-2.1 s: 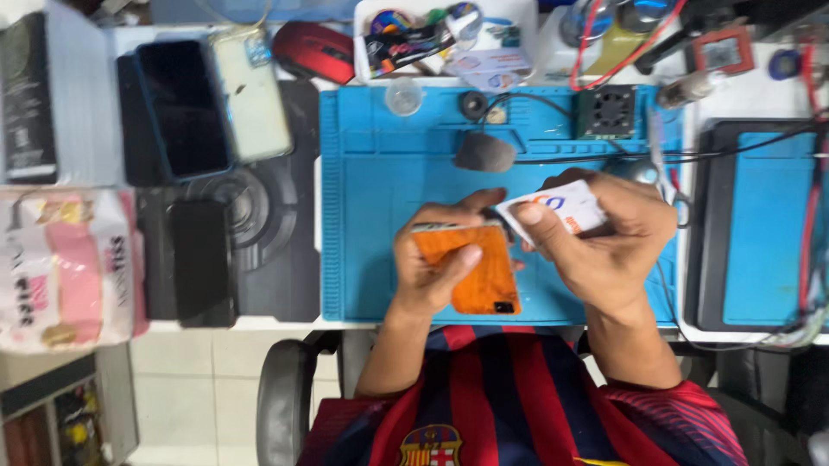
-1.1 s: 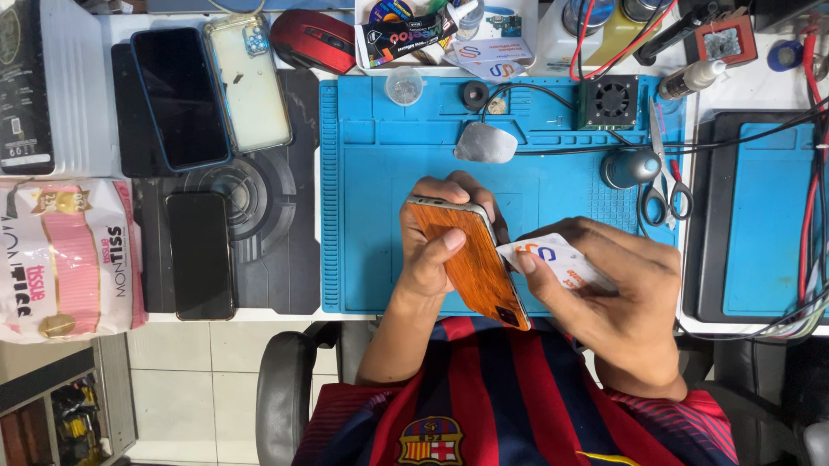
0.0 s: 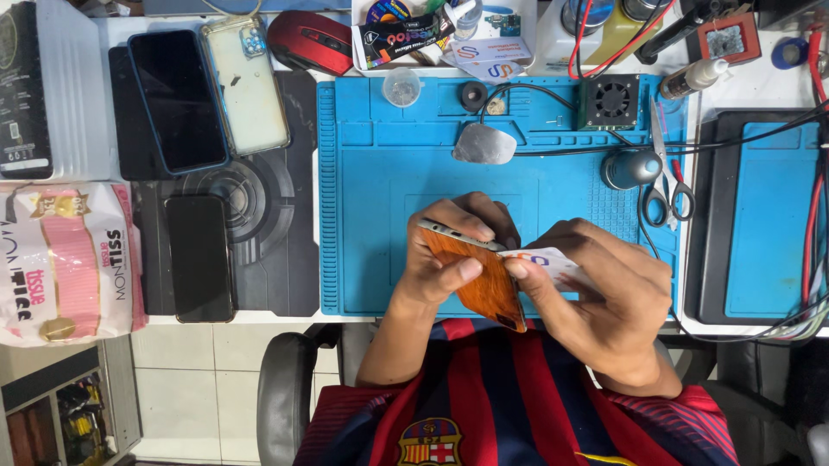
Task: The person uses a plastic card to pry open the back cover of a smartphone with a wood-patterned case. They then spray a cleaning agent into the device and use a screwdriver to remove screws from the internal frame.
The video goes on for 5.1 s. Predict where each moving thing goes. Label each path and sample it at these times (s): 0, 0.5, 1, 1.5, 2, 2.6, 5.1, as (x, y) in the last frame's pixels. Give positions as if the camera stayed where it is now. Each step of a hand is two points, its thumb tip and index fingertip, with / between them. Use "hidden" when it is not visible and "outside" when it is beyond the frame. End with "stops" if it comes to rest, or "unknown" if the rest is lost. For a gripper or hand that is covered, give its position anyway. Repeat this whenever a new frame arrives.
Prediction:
smartphone with wood-patterned back: (477, 274) (477, 263) (480, 263) (472, 251) (463, 242) (461, 238) (329, 300)
white plastic card with logo: (547, 267) (558, 267) (566, 264) (551, 263) (527, 249) (527, 238) (284, 197)
left hand: (475, 264)/(484, 237) (501, 273)/(505, 244) (521, 271)/(509, 227) (505, 251)/(506, 221) (502, 249)/(498, 224) (501, 245)/(494, 223) (238, 263)/(298, 225)
right hand: (507, 258)/(533, 251) (527, 273)/(544, 261) (525, 262)/(548, 246) (516, 253)/(531, 242) (511, 247)/(509, 232) (506, 240)/(507, 226) unknown

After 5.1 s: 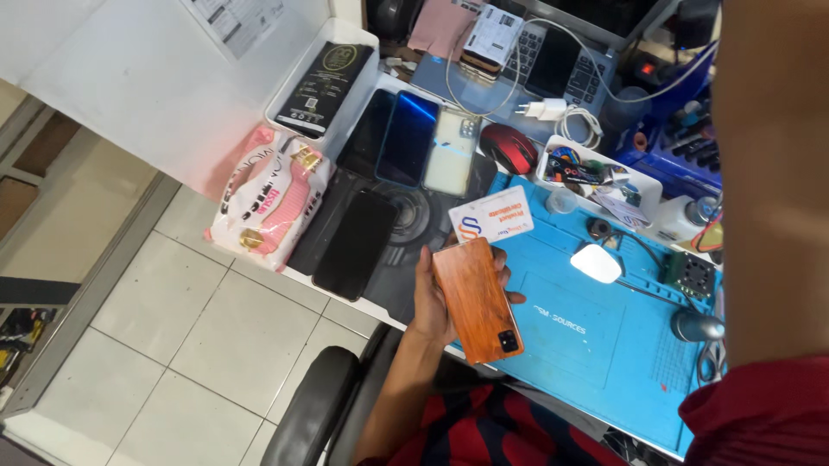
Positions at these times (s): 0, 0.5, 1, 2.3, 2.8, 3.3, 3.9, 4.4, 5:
smartphone with wood-patterned back: (477, 300) (469, 304) (503, 297) (551, 314) (550, 306) (532, 335) (507, 396) (513, 413) (522, 397)
white plastic card with logo: (492, 216) (507, 224) (562, 231) (629, 294) (622, 275) (625, 333) (590, 422) (584, 443) (590, 404)
green spray can with red straw: hidden hidden (778, 274) (680, 373) (718, 337) stops
left hand: (423, 244)/(488, 238) (430, 247)/(492, 246) (473, 238)/(541, 246) (546, 258)/(593, 293) (537, 246)/(594, 277) (548, 280)/(591, 331) (547, 359)/(563, 422) (554, 376)/(562, 446) (567, 359)/(574, 429)

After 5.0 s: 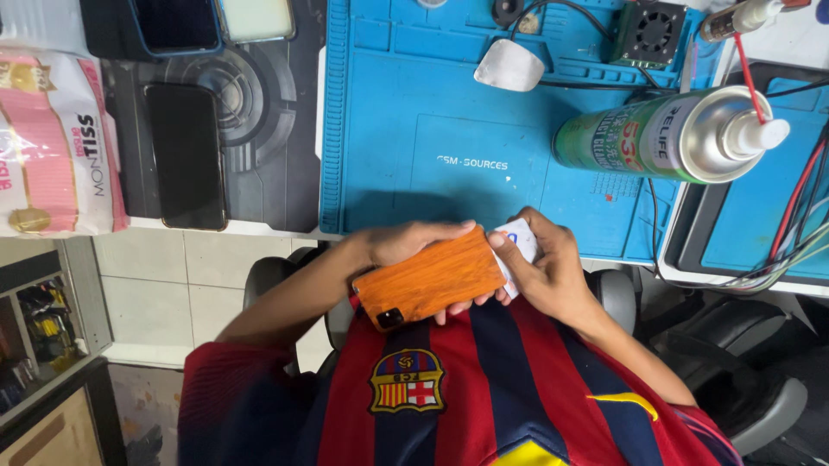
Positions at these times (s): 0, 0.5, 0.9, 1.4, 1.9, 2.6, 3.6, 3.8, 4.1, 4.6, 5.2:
smartphone with wood-patterned back: (427, 278) (428, 209) (413, 195) (408, 195) (412, 199) (421, 77) (434, 81) (454, 98) (449, 98) (452, 110) (435, 95)
white plastic card with logo: (516, 252) (526, 177) (520, 180) (510, 184) (517, 178) (522, 178) (510, 198) (518, 190) (517, 187) (520, 176) (523, 145)
left hand: (473, 218)/(495, 290) (494, 151)/(507, 231) (500, 154)/(496, 227) (494, 163)/(475, 228) (494, 179)/(469, 231) (319, 90)/outside (367, 24)/outside (388, 30)/outside (384, 30)/outside (392, 38)/(468, 13) (366, 32)/outside
right hand: (494, 237)/(499, 244) (503, 160)/(511, 169) (496, 162)/(507, 171) (488, 171)/(501, 175) (490, 176)/(493, 169) (530, 145)/(514, 146) (505, 169)/(496, 181) (509, 158)/(506, 170) (505, 155)/(506, 168) (510, 144)/(509, 154) (620, 198)/(730, 174)

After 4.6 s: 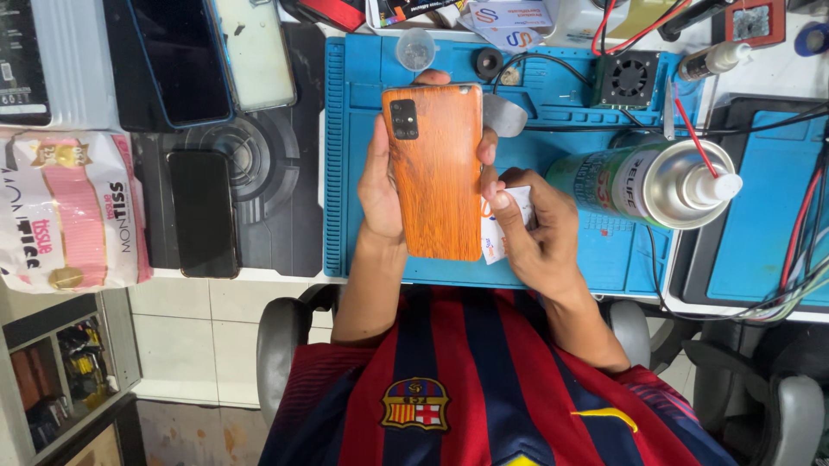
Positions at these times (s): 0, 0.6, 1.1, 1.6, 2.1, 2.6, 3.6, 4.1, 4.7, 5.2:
smartphone with wood-patterned back: (435, 172) (421, 156) (408, 142) (416, 145) (415, 142) (423, 159) (457, 217) (461, 224) (459, 223) (449, 214)
white plastic card with logo: (506, 223) (505, 198) (498, 162) (500, 166) (504, 163) (508, 184) (525, 240) (524, 221) (525, 226) (519, 242)
green spray can with red straw: (637, 183) (637, 183) (592, 250) (558, 261) (579, 244) (664, 192) stops
left hand: (377, 114)/(444, 89) (355, 108)/(413, 62) (331, 115)/(376, 54) (340, 116)/(387, 62) (339, 113)/(381, 56) (358, 121)/(391, 73) (410, 167)/(459, 141) (415, 173)/(466, 146) (406, 173)/(457, 146) (395, 164)/(445, 142)
right hand: (495, 194)/(497, 201) (592, 252)/(695, 228) (553, 251)/(636, 170) (518, 253)/(552, 178) (543, 239)/(618, 158) (609, 194)/(817, 185) (507, 231)/(502, 235) (511, 211)/(509, 214) (512, 220)/(511, 221) (509, 237)/(503, 235)

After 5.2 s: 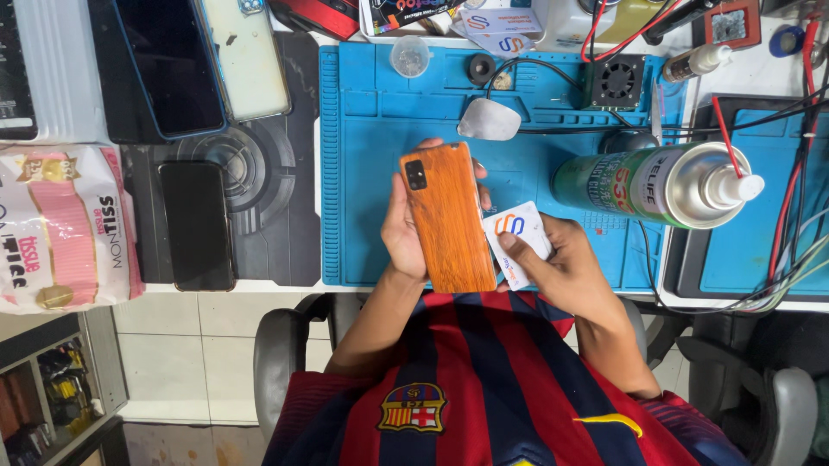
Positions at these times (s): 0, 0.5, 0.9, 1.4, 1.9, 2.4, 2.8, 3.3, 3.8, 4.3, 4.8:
smartphone with wood-patterned back: (448, 219) (456, 225) (460, 236) (457, 241) (484, 273) (467, 254) (469, 254) (463, 264) (449, 267) (444, 262) (442, 263)
white plastic card with logo: (517, 243) (518, 246) (524, 230) (520, 229) (547, 206) (540, 226) (540, 230) (540, 227) (532, 230) (524, 221) (518, 218)
left hand: (393, 171)/(442, 148) (405, 175)/(459, 156) (413, 183)/(466, 167) (407, 193)/(456, 171) (436, 216)/(490, 204) (414, 197)/(468, 183) (419, 198)/(475, 187) (421, 213)/(479, 204) (422, 215)/(479, 220) (431, 212)/(478, 217) (433, 210)/(478, 223)
right hand: (507, 239)/(500, 237) (504, 242)/(502, 242) (511, 224)/(505, 224) (508, 217)/(499, 219) (538, 186)/(532, 193) (526, 222)/(525, 230) (522, 224)/(523, 229) (519, 219)/(519, 224) (514, 228)/(509, 230) (502, 221)/(499, 220) (495, 218)/(496, 219)

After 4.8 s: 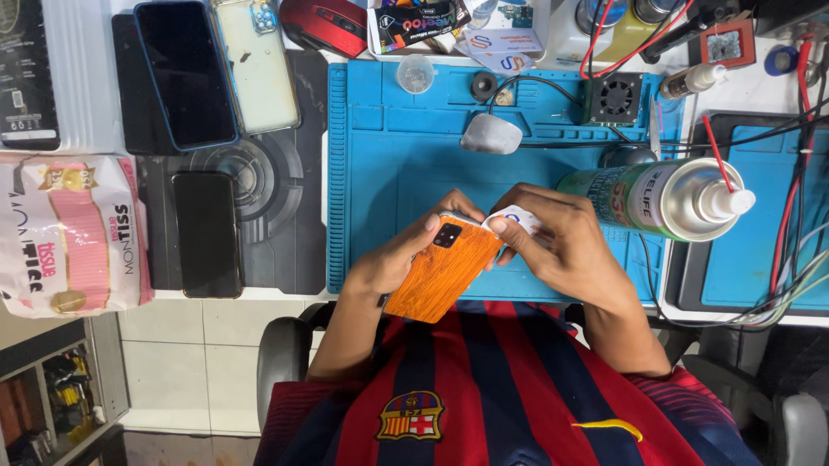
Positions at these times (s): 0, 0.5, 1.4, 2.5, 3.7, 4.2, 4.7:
smartphone with wood-patterned back: (442, 267) (444, 267) (448, 270) (449, 265) (451, 266) (453, 265) (466, 273)
white plastic card with logo: (516, 224) (516, 223) (510, 221) (529, 236) (511, 216) (506, 207) (530, 232)
left hand: (433, 215)/(477, 228) (431, 210)/(476, 225) (442, 215)/(479, 234) (428, 202)/(479, 217) (443, 210)/(483, 222) (445, 207)/(491, 200) (453, 206)/(498, 216)
right hand: (493, 223)/(494, 225) (493, 222)/(493, 228) (489, 221)/(493, 226) (508, 224)/(512, 220) (495, 210)/(501, 205) (487, 209)/(494, 202) (510, 223)/(516, 216)

